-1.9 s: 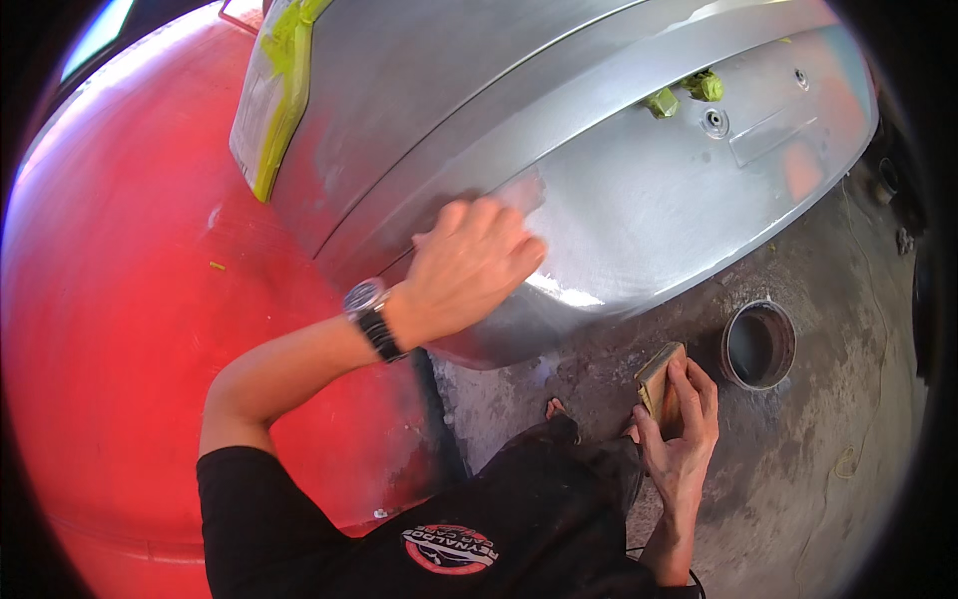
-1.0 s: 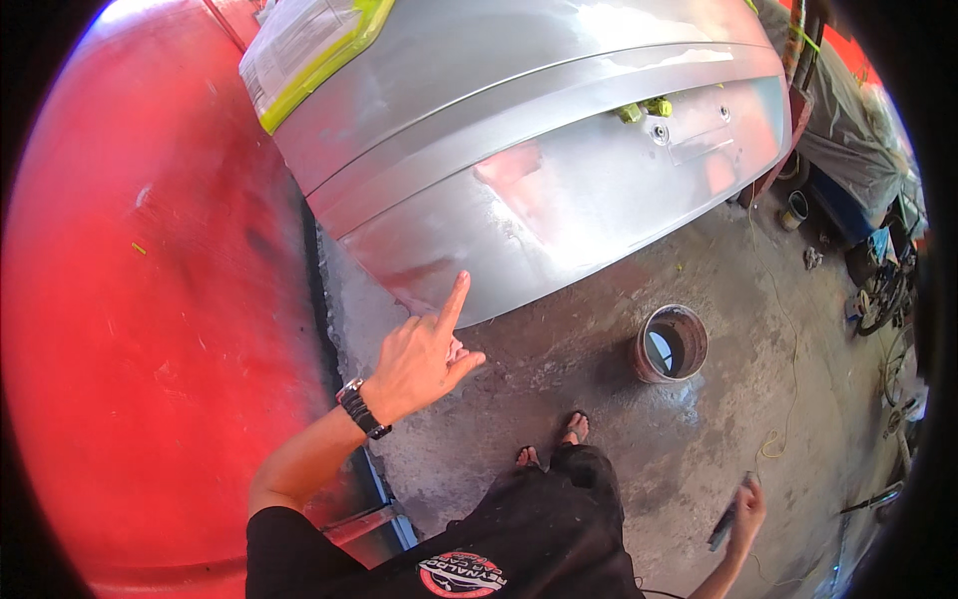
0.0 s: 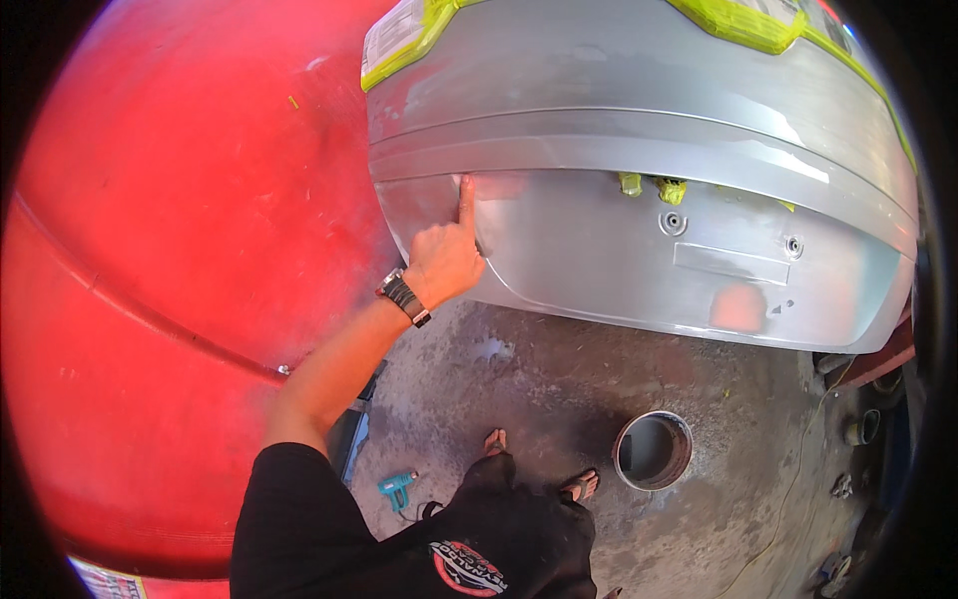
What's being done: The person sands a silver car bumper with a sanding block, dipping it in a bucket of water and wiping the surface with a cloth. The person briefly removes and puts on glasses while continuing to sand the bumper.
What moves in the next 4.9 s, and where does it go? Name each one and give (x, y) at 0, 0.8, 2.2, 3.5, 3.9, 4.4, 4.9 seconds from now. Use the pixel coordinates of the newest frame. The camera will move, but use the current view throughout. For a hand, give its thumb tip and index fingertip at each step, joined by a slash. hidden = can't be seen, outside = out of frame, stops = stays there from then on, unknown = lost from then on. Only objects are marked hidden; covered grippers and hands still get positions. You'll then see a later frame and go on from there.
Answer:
worn grey flat sanding block: hidden hidden (607, 512) (617, 511) (633, 493) (630, 498) (641, 495)
yellow-backed sandpaper sheet: hidden hidden (605, 510) (617, 510) (636, 491) (632, 496) (644, 496)
pink cloth: hidden hidden hidden (634, 447) (637, 444) (636, 454) (639, 485)
left hand: (471, 257)/(457, 181) (426, 498)/(411, 500) (634, 448)/(638, 444) (648, 433)/(640, 437) (639, 443)/(643, 439) (637, 460)/(649, 448) (638, 502)/(644, 487)
right hand: (651, 512)/(641, 519) (598, 575)/(588, 582) (621, 511)/(605, 491) (633, 517)/(619, 493) (655, 497)/(637, 478) (650, 508)/(638, 481) (656, 498)/(648, 486)

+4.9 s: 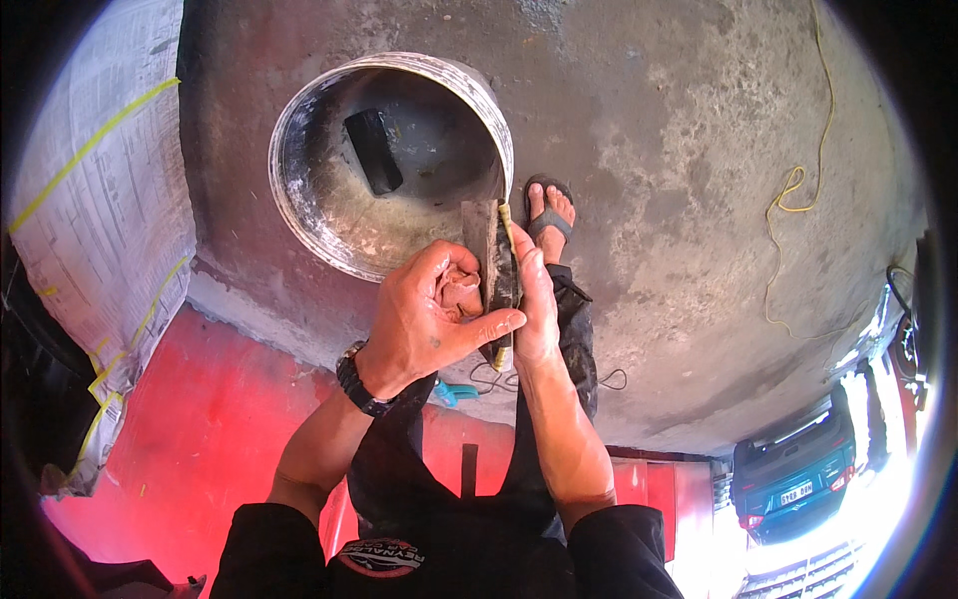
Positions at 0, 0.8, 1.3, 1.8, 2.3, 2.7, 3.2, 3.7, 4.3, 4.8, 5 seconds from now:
worn grey flat sanding block: (495, 282) (504, 275) (415, 139) (415, 139) hidden hidden hidden hidden hidden hidden hidden
yellow-backed sandpaper sheet: (501, 277) (365, 251) (423, 287) (343, 276) (326, 283) (343, 260) (398, 241) (408, 218) (416, 267) (390, 584) outside
black rubber sanding block: (373, 151) (373, 151) (373, 151) (373, 151) (376, 142) (339, 231) (398, 226) (392, 214) (396, 285) outside hidden
pink cloth: (457, 292) (344, 334) hidden hidden hidden hidden hidden (381, 246) (352, 321) outside outside
tan and red sandpaper piece: hidden hidden (409, 249) (416, 159) (414, 137) stops
left hand: (504, 314)/(474, 267) (327, 269)/(346, 255) (437, 310)/(417, 255) (327, 278)/(348, 276) (316, 286)/(323, 270) (345, 262)/(342, 214) (390, 248)/(356, 195) (426, 258)/(357, 175) (399, 336)/(379, 265) outside/(299, 590) unknown
right hand: (529, 248)/(493, 213) (567, 253)/(509, 206) (485, 274)/(438, 235) (396, 169)/(438, 144) (372, 149)/(411, 128) (364, 251)/(389, 190) (414, 223)/(407, 187) (437, 201)/(405, 192) (445, 228)/(412, 214) (431, 583)/(401, 492) outside

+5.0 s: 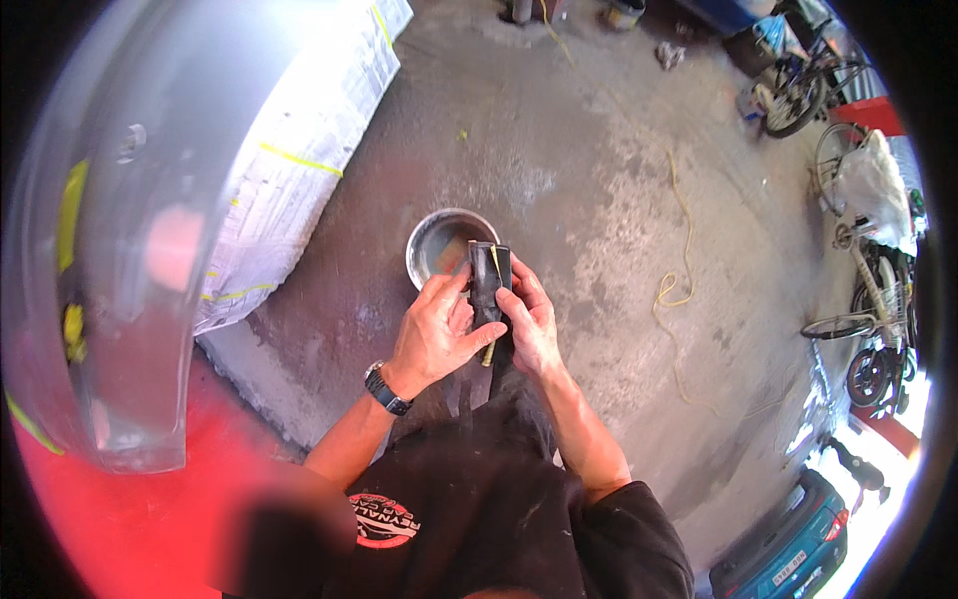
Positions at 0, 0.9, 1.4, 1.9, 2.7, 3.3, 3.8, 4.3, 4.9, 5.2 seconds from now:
yellow-backed sandpaper sheet: (486, 292) (449, 279) (376, 274) (367, 300) (414, 333) (294, 258) (181, 290) (180, 213) (177, 302) (189, 212)
black rubber sanding block: (495, 288) (468, 286) (376, 333) (379, 325) (392, 342) (298, 256) (171, 302) (170, 229) (168, 313) (175, 226)
pink cloth: (460, 314) (394, 339) (373, 367) (370, 386) (398, 374) (292, 413) (151, 212) (128, 257) (149, 410) (151, 403)
left hand: (497, 329)/(467, 261) (458, 380)/(403, 208) (360, 291)/(380, 222) (349, 326)/(377, 256) (393, 332)/(377, 257) (287, 375)/(291, 356) (147, 208)/(140, 211) (118, 246)/(113, 252) (201, 408)/(178, 396) (199, 397)/(181, 384)
right hand: (499, 287)/(503, 254) (479, 242)/(472, 181) (418, 319)/(397, 201) (426, 322)/(397, 232) (430, 343)/(418, 259) (305, 272)/(302, 210) (195, 290)/(167, 256) (189, 237)/(178, 193) (192, 295)/(165, 265) (191, 228)/(184, 183)

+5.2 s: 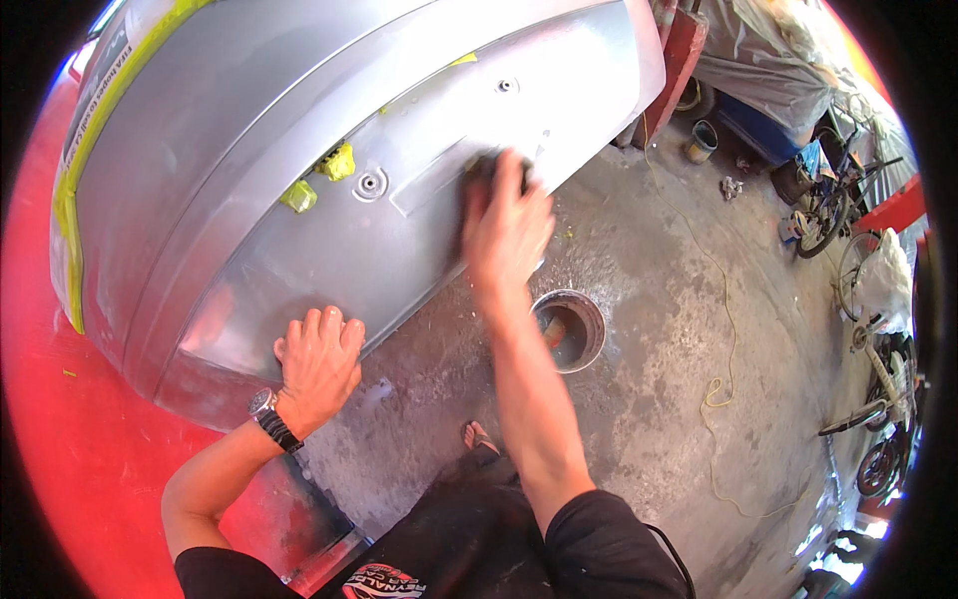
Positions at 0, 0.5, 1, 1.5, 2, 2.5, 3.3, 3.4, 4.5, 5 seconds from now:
yellow-backed sandpaper sheet: (491, 177) (453, 203) (525, 135) (453, 243) (470, 225) (542, 163) (475, 220) (452, 246) (445, 202) (529, 140)
black rubber sanding block: (494, 177) (456, 203) (528, 136) (457, 244) (472, 225) (546, 163) (478, 220) (458, 245) (448, 202) (532, 141)
right hand: (477, 191)/(509, 153) (446, 217)/(472, 170) (498, 160)/(533, 125) (467, 231)/(497, 195) (467, 238)/(488, 195) (519, 191)/(546, 157) (477, 234)/(500, 195) (468, 247)/(488, 205) (462, 195)/(480, 155) (508, 160)/(536, 129)

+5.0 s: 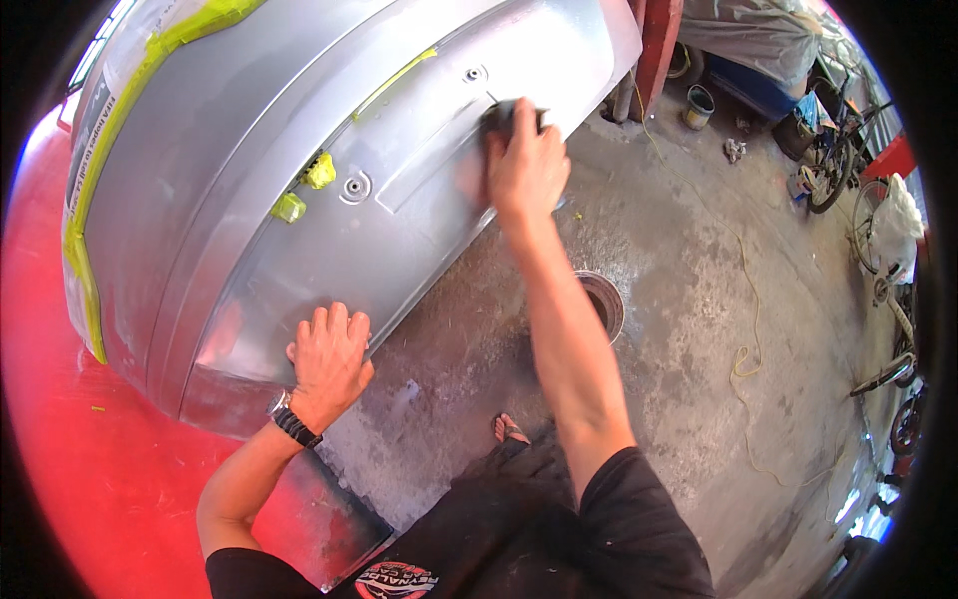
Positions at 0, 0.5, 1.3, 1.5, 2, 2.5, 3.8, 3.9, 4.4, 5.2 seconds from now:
yellow-backed sandpaper sheet: (507, 123) (443, 228) (440, 186) (481, 148) (491, 388) (517, 362) hidden hidden hidden hidden
black rubber sanding block: (510, 123) (448, 226) (444, 186) (484, 148) (488, 404) (517, 368) (505, 481) (501, 482) (483, 496) (482, 500)
pink cloth: (292, 352) (288, 358) (296, 356) (363, 337) (485, 345) (528, 381) (463, 479) (467, 481) (460, 488) (459, 482)
left hand: (361, 359)/(358, 336) (358, 363)/(353, 339) (364, 354)/(357, 333) (386, 359)/(361, 331) (499, 369)/(478, 284) (503, 236)/(505, 156) (439, 480)/(414, 454) (454, 484)/(436, 466) (463, 481)/(465, 468) (461, 481)/(459, 470)
right hand: (489, 146)/(512, 110) (466, 220)/(470, 177) (450, 189)/(464, 144) (472, 170)/(488, 131) (489, 349)/(467, 317) (537, 368)/(506, 342) (489, 481)/(477, 459) (477, 480)/(480, 460) (474, 463)/(479, 471) (501, 122)/(529, 102)

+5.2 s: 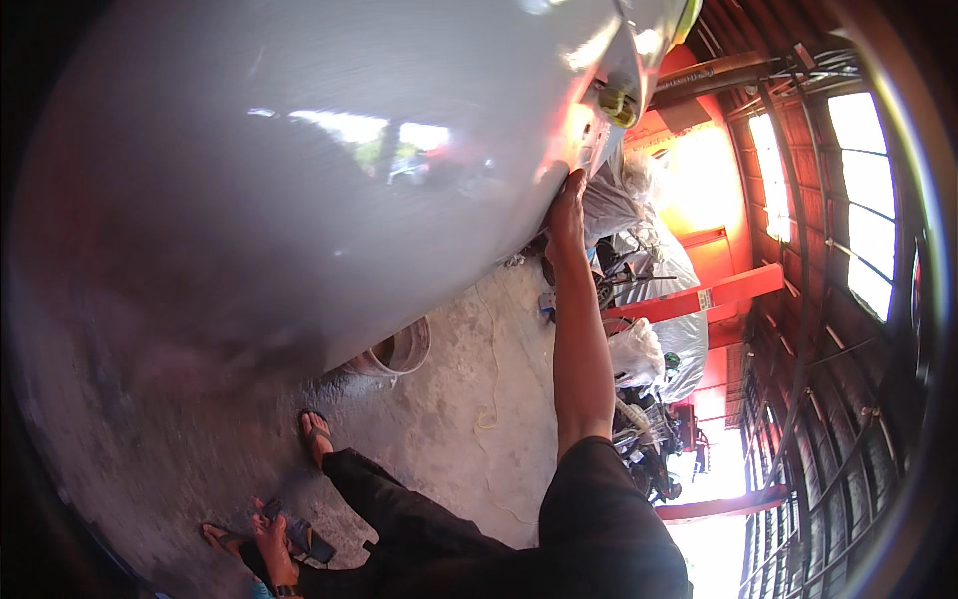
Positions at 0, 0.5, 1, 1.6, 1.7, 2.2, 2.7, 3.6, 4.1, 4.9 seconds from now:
yellow-backed sandpaper sheet: hidden hidden hidden hidden hidden hidden hidden (529, 340) (498, 356) (503, 88)
black rubber sanding block: (307, 541) (304, 542) (285, 546) (272, 538) (269, 538) (275, 535) (353, 508) (533, 359) (501, 368) (507, 97)
pink cloth: (266, 518) (259, 532) (246, 545) (235, 532) (233, 532) (235, 527) (316, 514) (401, 438) (269, 559) outside
left hand: (277, 516)/(256, 501) (266, 515)/(249, 511) (254, 529)/(241, 525) (243, 527)/(230, 517) (243, 527)/(231, 516) (246, 520)/(227, 506) (353, 515)/(322, 480) (414, 408)/(349, 359) (226, 534)/(239, 520) outside
right hand: (579, 167)/(563, 162) (586, 157)/(568, 161) (571, 161)/(557, 161) (414, 459)/(425, 444) (412, 474)/(421, 461) (377, 503)/(379, 483) (373, 524)/(362, 482) (529, 378)/(523, 292) (492, 380)/(500, 304) (446, 156)/(544, 71)

